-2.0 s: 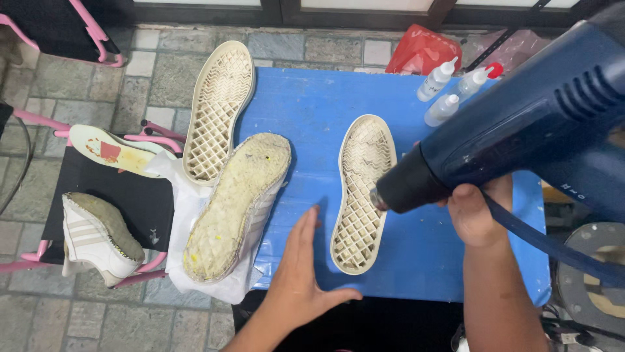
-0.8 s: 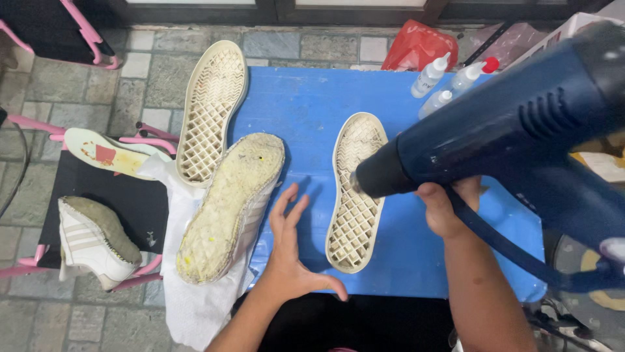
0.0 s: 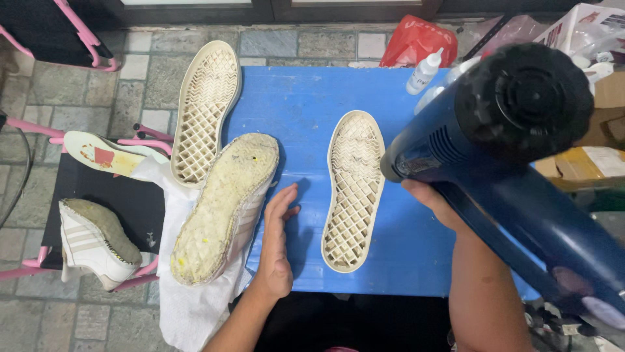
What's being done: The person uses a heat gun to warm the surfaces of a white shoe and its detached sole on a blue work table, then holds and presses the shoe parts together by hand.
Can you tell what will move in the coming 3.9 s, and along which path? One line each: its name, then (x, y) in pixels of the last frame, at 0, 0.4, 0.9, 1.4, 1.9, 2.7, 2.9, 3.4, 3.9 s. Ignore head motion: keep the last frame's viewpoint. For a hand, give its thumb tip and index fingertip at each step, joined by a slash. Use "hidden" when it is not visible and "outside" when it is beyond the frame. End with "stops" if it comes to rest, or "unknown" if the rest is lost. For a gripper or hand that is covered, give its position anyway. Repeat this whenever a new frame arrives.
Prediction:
dark blue heat gun: (493, 161) (542, 143) (464, 122) (490, 147) (498, 130) (439, 130) (439, 137) (498, 154) (498, 139)
left hand: (279, 262)/(292, 191) (281, 261)/(289, 190) (277, 254)/(279, 185) (282, 253)/(277, 186) (288, 250)/(281, 185) (285, 248)/(281, 184) unknown
right hand: (405, 187)/(419, 156) (426, 178)/(447, 133) (434, 186)/(414, 163) (403, 172)/(415, 148) (408, 162)/(427, 126) (404, 200)/(395, 148) (405, 200)/(400, 155) (406, 174)/(427, 140) (397, 155)/(416, 137)

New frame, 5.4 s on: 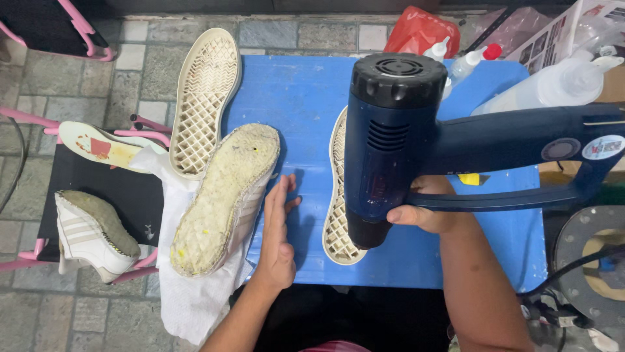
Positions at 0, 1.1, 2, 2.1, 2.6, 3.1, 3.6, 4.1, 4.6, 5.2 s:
dark blue heat gun: (415, 147) (506, 153) (468, 128) (457, 137) (403, 162) (466, 144) (534, 132) (502, 111) (454, 128) (524, 129)
left hand: (283, 246)/(283, 177) (282, 248)/(278, 178) (280, 247)/(280, 179) (281, 248)/(280, 178) (280, 248)/(281, 178) (281, 250)/(285, 180) (318, 250)/(310, 189) (362, 269)/(317, 218) (334, 212)/(320, 186) (338, 199)/(323, 181)
right hand: (389, 217)/(379, 180) (411, 158)/(424, 134) (402, 191)/(402, 146) (402, 201)/(396, 152) (387, 234)/(370, 184) (406, 180)/(417, 146) (436, 160)/(480, 126) (439, 169)/(437, 133) (412, 181)/(414, 139) (432, 160)/(447, 130)

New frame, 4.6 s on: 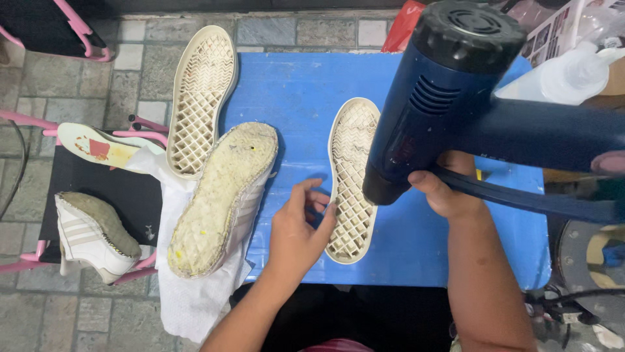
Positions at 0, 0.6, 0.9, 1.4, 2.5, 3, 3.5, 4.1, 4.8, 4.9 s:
dark blue heat gun: (454, 122) (526, 123) (547, 127) (474, 105) (517, 108) (542, 124) (533, 123) (528, 143) (425, 120) (426, 126)
left hand: (333, 209)/(319, 182) (337, 196)/(322, 178) (337, 194)/(325, 178) (306, 203)/(299, 190) (366, 255)/(358, 253) (367, 258)/(362, 249) (367, 260)/(361, 249) (363, 266)/(356, 250) (295, 248)/(301, 197) (307, 253)/(306, 194)
right hand: (412, 176)/(414, 134) (432, 155)/(447, 125) (446, 156)/(488, 114) (423, 171)/(430, 117) (423, 145)/(425, 127) (436, 156)/(478, 119) (435, 161)/(461, 121) (424, 157)/(441, 141) (394, 187)/(390, 137) (392, 190)/(393, 138)

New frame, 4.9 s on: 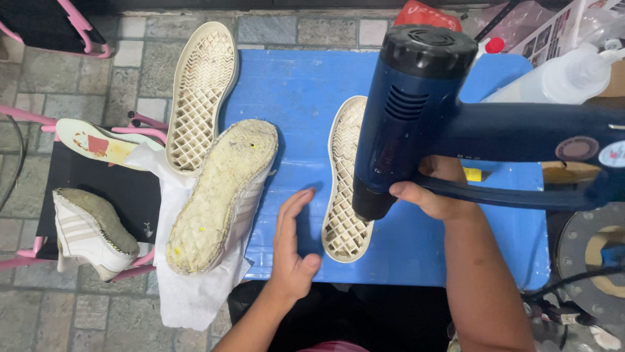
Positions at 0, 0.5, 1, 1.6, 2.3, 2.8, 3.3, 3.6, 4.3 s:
dark blue heat gun: (430, 127) (480, 162) (496, 171) (461, 114) (511, 160) (518, 83) (432, 88) (433, 88) (503, 82)
left hand: (310, 254)/(309, 195) (374, 278)/(332, 192) (369, 272)/(318, 191) (308, 258)/(299, 184) unknown
right hand: (395, 191)/(396, 140) (400, 165)/(416, 137) (407, 163)/(429, 128) (414, 184)/(405, 142) (421, 159)/(438, 138) (434, 158)/(428, 118) (398, 163)/(396, 130) (392, 142)/(401, 114) (404, 139)/(407, 112)

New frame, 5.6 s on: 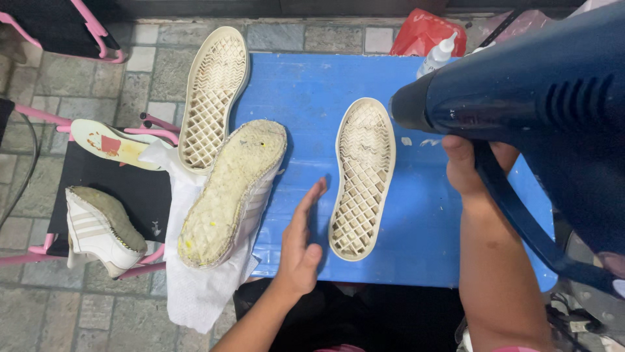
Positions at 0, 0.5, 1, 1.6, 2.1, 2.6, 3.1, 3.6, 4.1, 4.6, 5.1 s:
dark blue heat gun: (557, 112) (505, 66) (425, 100) (483, 160) (498, 150) (506, 116) (472, 93) (444, 103) (410, 122) (426, 125) (440, 126)
left hand: (324, 246)/(318, 183) (273, 233)/(294, 180) (272, 233)/(293, 180) (285, 234)/(298, 182) (329, 224)/(321, 189) (296, 225)/(302, 187) (276, 235)/(284, 182) (272, 251)/(279, 189) (299, 223)/(298, 180) (436, 84)/outside (471, 109)/outside
right hand: (444, 144)/(463, 105) (453, 151)/(428, 107) (405, 175)/(391, 143) (399, 156)/(416, 113) (415, 145)/(425, 117) (411, 152)/(416, 114) (412, 159)/(402, 122) (404, 181)/(388, 131) (407, 189)/(389, 126) (418, 178)/(413, 116) (436, 169)/(425, 126)

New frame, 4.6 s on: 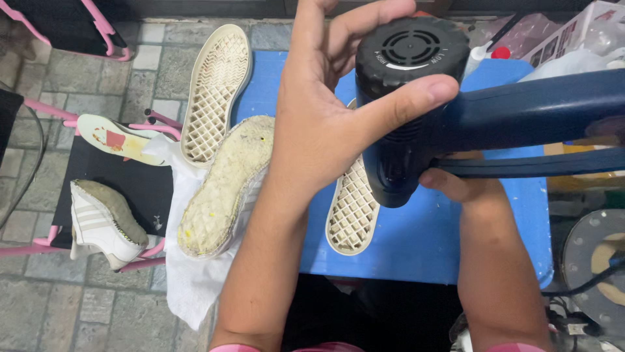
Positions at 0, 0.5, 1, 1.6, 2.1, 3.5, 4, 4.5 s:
dark blue heat gun: (430, 132) (443, 133) (453, 139) (499, 151) (536, 115) (569, 98) (574, 86) (563, 88)
left hand: (440, 93)/(373, 7) (472, 118)/(406, 1) (480, 135)/outside (551, 191)/outside (326, 190)/(310, 140) (279, 291)/(264, 273) (242, 250)/(231, 223) (221, 242)/(228, 225)
right hand: (421, 183)/(418, 122) (438, 176)/(429, 133) (427, 179)/(430, 116) (432, 145)/(443, 94) (449, 157)/(461, 105) (482, 150)/(511, 94) (502, 141)/(539, 91) (486, 146)/(527, 91)

